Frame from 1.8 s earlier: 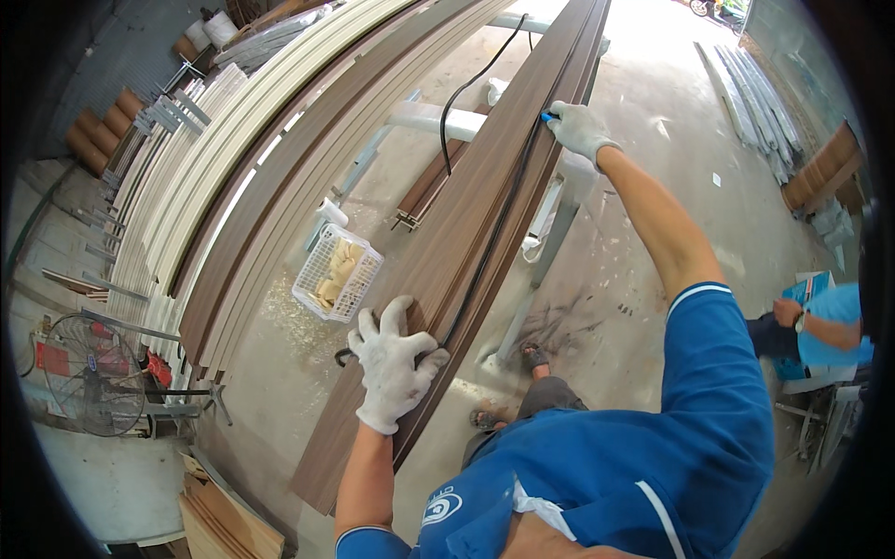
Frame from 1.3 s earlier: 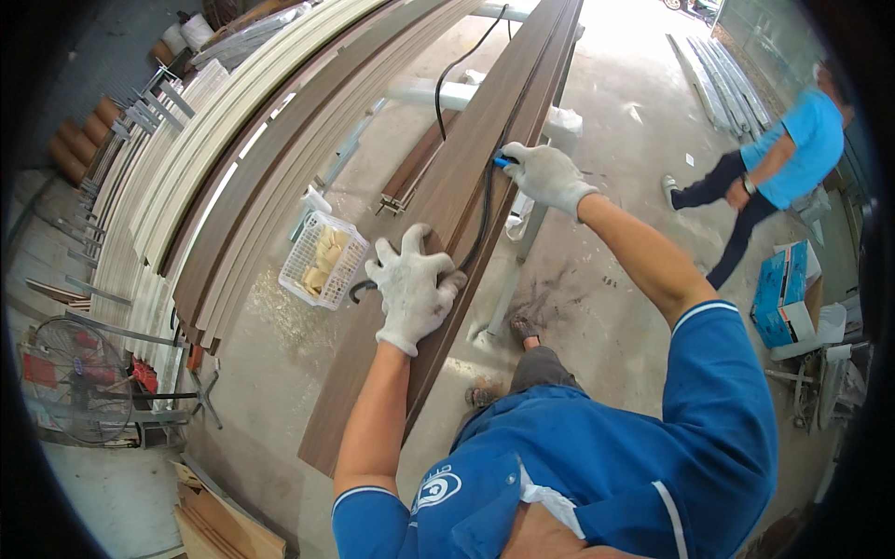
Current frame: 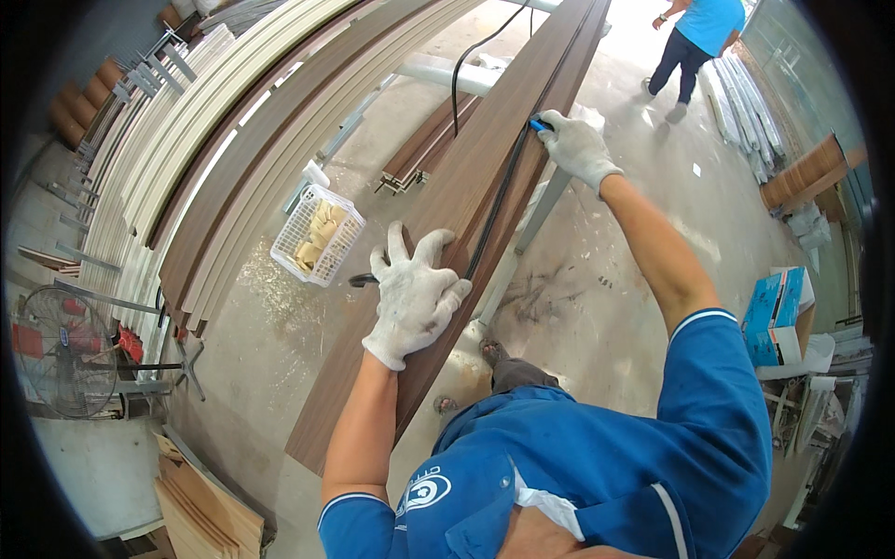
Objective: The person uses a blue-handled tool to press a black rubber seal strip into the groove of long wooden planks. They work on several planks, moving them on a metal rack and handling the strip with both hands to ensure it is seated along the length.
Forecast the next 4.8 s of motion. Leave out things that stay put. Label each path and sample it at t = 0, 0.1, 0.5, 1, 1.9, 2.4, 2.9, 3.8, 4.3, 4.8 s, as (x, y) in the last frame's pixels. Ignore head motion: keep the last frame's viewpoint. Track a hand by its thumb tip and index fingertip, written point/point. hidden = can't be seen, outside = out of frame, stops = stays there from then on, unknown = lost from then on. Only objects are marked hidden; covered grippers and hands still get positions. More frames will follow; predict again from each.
blue-handled utility knife: (540, 126) (539, 130) (540, 127) (536, 128) (515, 171) (546, 108) (534, 130) (518, 190) (553, 102) (573, 95)
long black rubber seal strip: (499, 200) (499, 202) (488, 194) (488, 207) (483, 230) (489, 199) (488, 212) (471, 239) (536, 210) (497, 201)
left hand: (466, 290)/(446, 295) (467, 291)/(449, 295) (445, 277)/(434, 273) (450, 308)/(434, 305) (457, 306)/(440, 306) (443, 309)/(426, 309) (451, 312)/(437, 312) (450, 310)/(442, 311) (539, 351)/(522, 351) (445, 340)/(430, 342)
right hand: (543, 132)/(545, 124) (541, 136)/(543, 127) (542, 132)/(543, 124) (539, 133)/(542, 125) (517, 181)/(516, 158) (550, 113)/(549, 106) (539, 140)/(543, 135) (516, 197)/(516, 171) (555, 110)/(558, 98) (573, 94)/(567, 86)

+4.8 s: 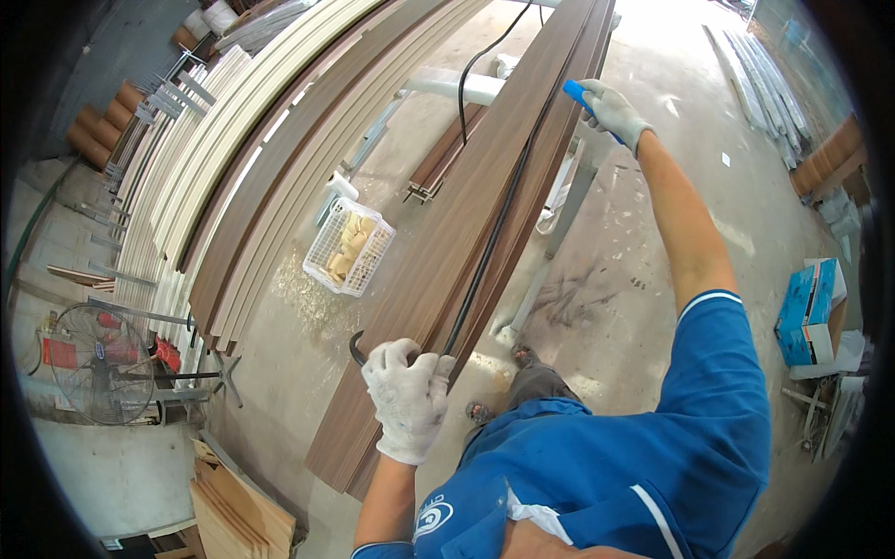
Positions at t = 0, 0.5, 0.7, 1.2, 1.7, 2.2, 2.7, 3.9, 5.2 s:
blue-handled utility knife: (582, 98) (571, 82) (564, 96) (545, 144) (526, 187) (487, 282) (602, 153) (537, 143) (530, 154)
long black rubber seal strip: (501, 224) (500, 215) (498, 223) (487, 251) (477, 269) (455, 304) (483, 240) (468, 270) (471, 259)
right hand: (581, 97)/(575, 88) (571, 87)/(569, 81) (564, 101)/(563, 95) (542, 144)/(544, 134) (524, 192)/(527, 177) (488, 296)/(485, 267) (585, 122)/(579, 123) (549, 149)/(549, 143) (540, 159)/(542, 157)

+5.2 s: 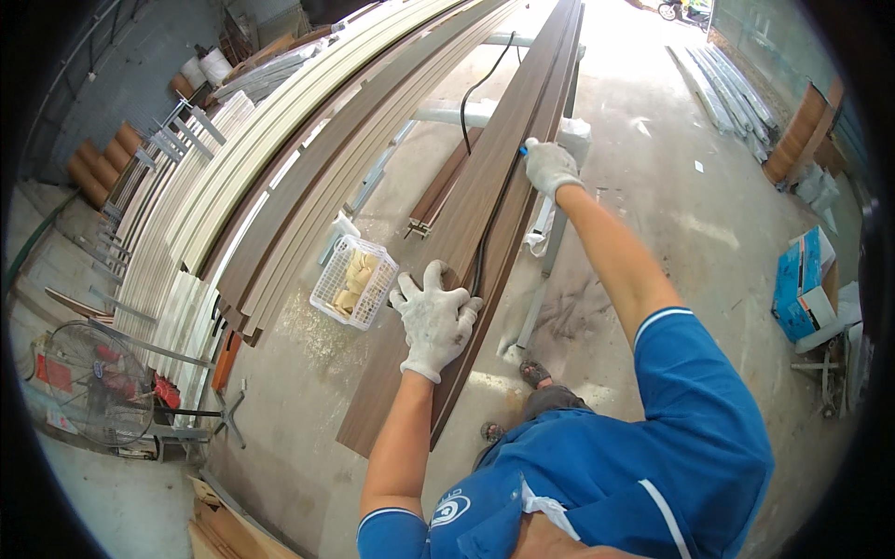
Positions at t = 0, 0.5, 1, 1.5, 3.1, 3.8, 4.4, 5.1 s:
blue-handled utility knife: (524, 151) (494, 244) (500, 236) (499, 237) (454, 360) (415, 443) (411, 455) (377, 487)
long black rubber seal strip: (488, 228) (483, 243) (455, 331) (450, 335) (489, 349) (485, 345) (488, 339) (492, 319)
left hand: (477, 304)/(463, 308) (463, 305)/(450, 308) (381, 486)/(380, 483) (394, 480)/(383, 478) (388, 484)/(380, 482) (389, 476)/(385, 471) (397, 467)/(391, 454) (377, 463)/(379, 452)
right hand: (533, 152)/(533, 153) (506, 251)/(509, 240) (503, 244)/(502, 221) (504, 245)/(502, 221) (457, 367)/(461, 350) (423, 459)/(424, 432) (414, 467)/(415, 439) (374, 491)/(362, 464)

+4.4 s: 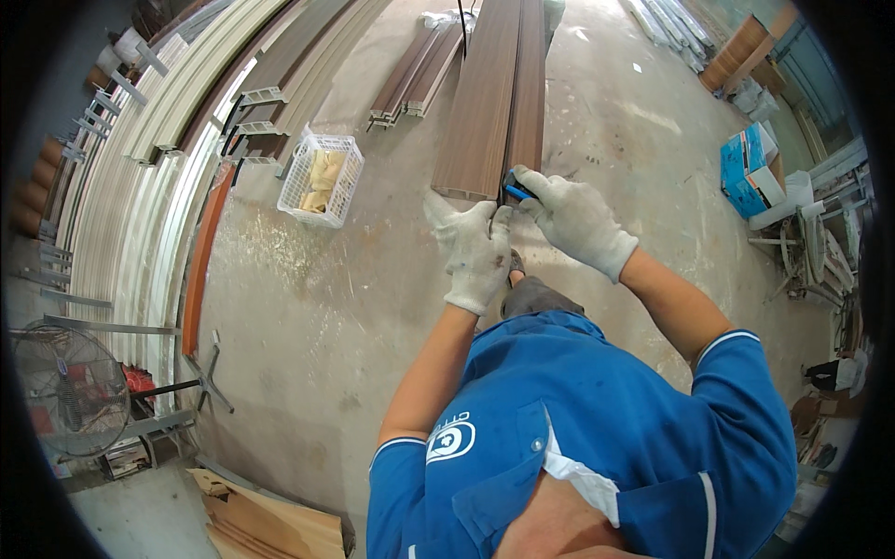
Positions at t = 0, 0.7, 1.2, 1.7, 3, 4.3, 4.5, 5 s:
blue-handled utility knife: (519, 191) (519, 201) (556, 114) (541, 15) outside outside outside (554, 58)
long black rubber seal strip: (506, 154) (509, 131) (491, 116) stops
left hand: (508, 209)/(490, 208) (477, 222)/(475, 209) (464, 190)/(431, 161) (507, 49)/(479, 31) outside (541, 3)/outside (545, 7)/(536, 14) (542, 55)/(519, 50)
right hand: (525, 207)/(521, 169) (512, 218)/(499, 168) (555, 126)/(554, 100) (550, 21)/(545, 17) outside outside outside (576, 60)/(548, 61)

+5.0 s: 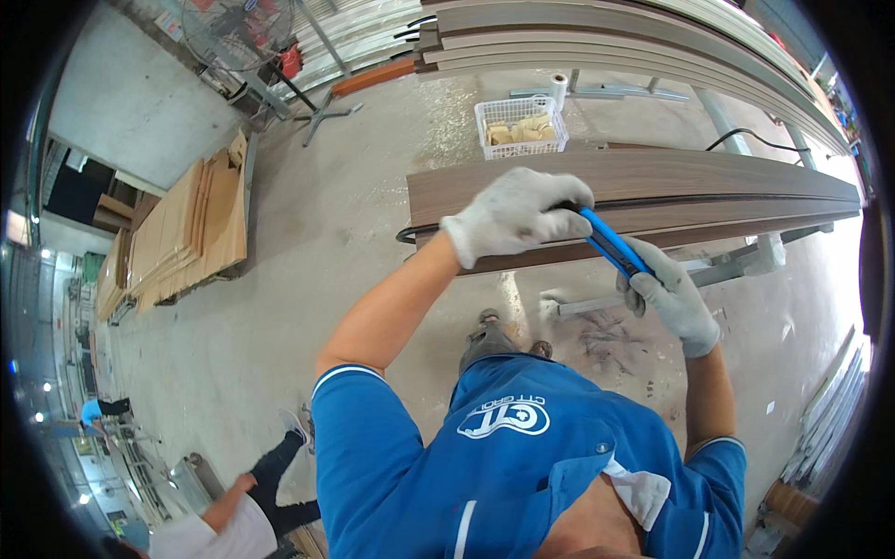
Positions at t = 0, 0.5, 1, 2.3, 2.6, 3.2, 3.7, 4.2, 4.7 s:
blue-handled utility knife: (607, 242) (550, 290) (420, 299) (495, 337) (545, 343) (637, 335) (688, 331) (661, 320) (601, 321)
long black rubber seal strip: (636, 203) (538, 211) (471, 228) (593, 212) stops
short black rubber strip piece: hidden hidden hidden (352, 149) (360, 82) (668, 44) outside outside hidden
stack of long grey-brown planks: (622, 39) (622, 39) (622, 39) (622, 39) (622, 39) (622, 39) (622, 39) (622, 39) (613, 59)
left hand: (572, 215)/(578, 192) (392, 236)/(427, 240) (366, 264)/(374, 282) (303, 143)/(324, 146) (303, 40)/(334, 39) unknown
right hand: (635, 277)/(619, 244) (555, 317)/(558, 301) (416, 317)/(424, 300) (479, 342)/(499, 341) (530, 356)/(530, 362) (615, 337)/(617, 337) (672, 328)/(669, 331) (642, 321)/(641, 321) (583, 320)/(583, 323)

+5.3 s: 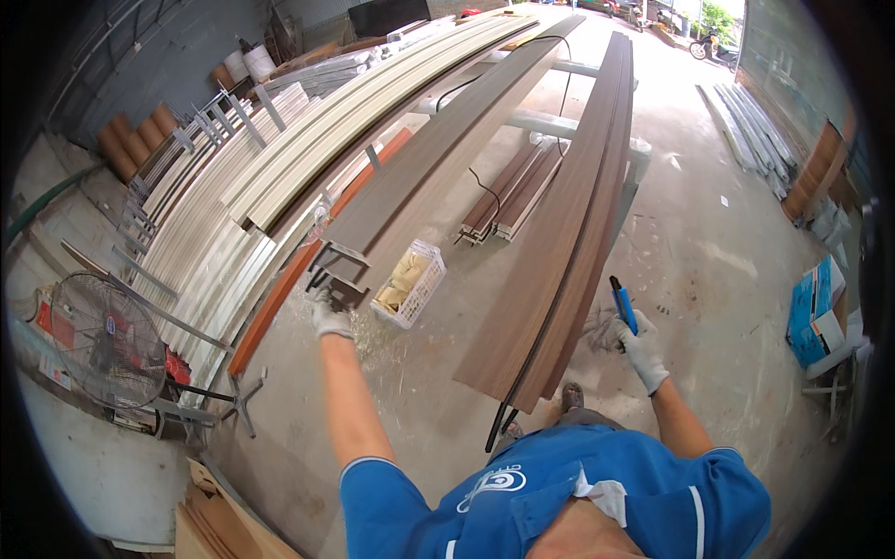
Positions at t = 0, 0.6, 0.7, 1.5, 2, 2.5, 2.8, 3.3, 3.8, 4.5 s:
blue-handled utility knife: (624, 306) (623, 279) (630, 275) (412, 114) (352, 82) (386, 56) (419, 106) (439, 124) (444, 123) (439, 112)
stack of long grey-brown planks: (445, 151) (462, 166) (528, 149) stops
left hand: (323, 286)/(324, 281) (344, 343)/(355, 338) (357, 370)/(369, 367) (332, 476)/(339, 480) (268, 364)/(288, 365) (261, 248)/(282, 252) (284, 293)/(297, 302) (280, 319)/(283, 328) (281, 280)/(285, 292) (272, 264)/(277, 280)
right hand: (615, 320)/(617, 324) (612, 291)/(614, 297) (618, 285)/(621, 290) (387, 142)/(408, 140) (331, 87)/(343, 96) (371, 67)/(383, 75) (404, 109)/(410, 115) (428, 127)/(436, 129) (432, 122)/(435, 123) (428, 115)/(431, 119)

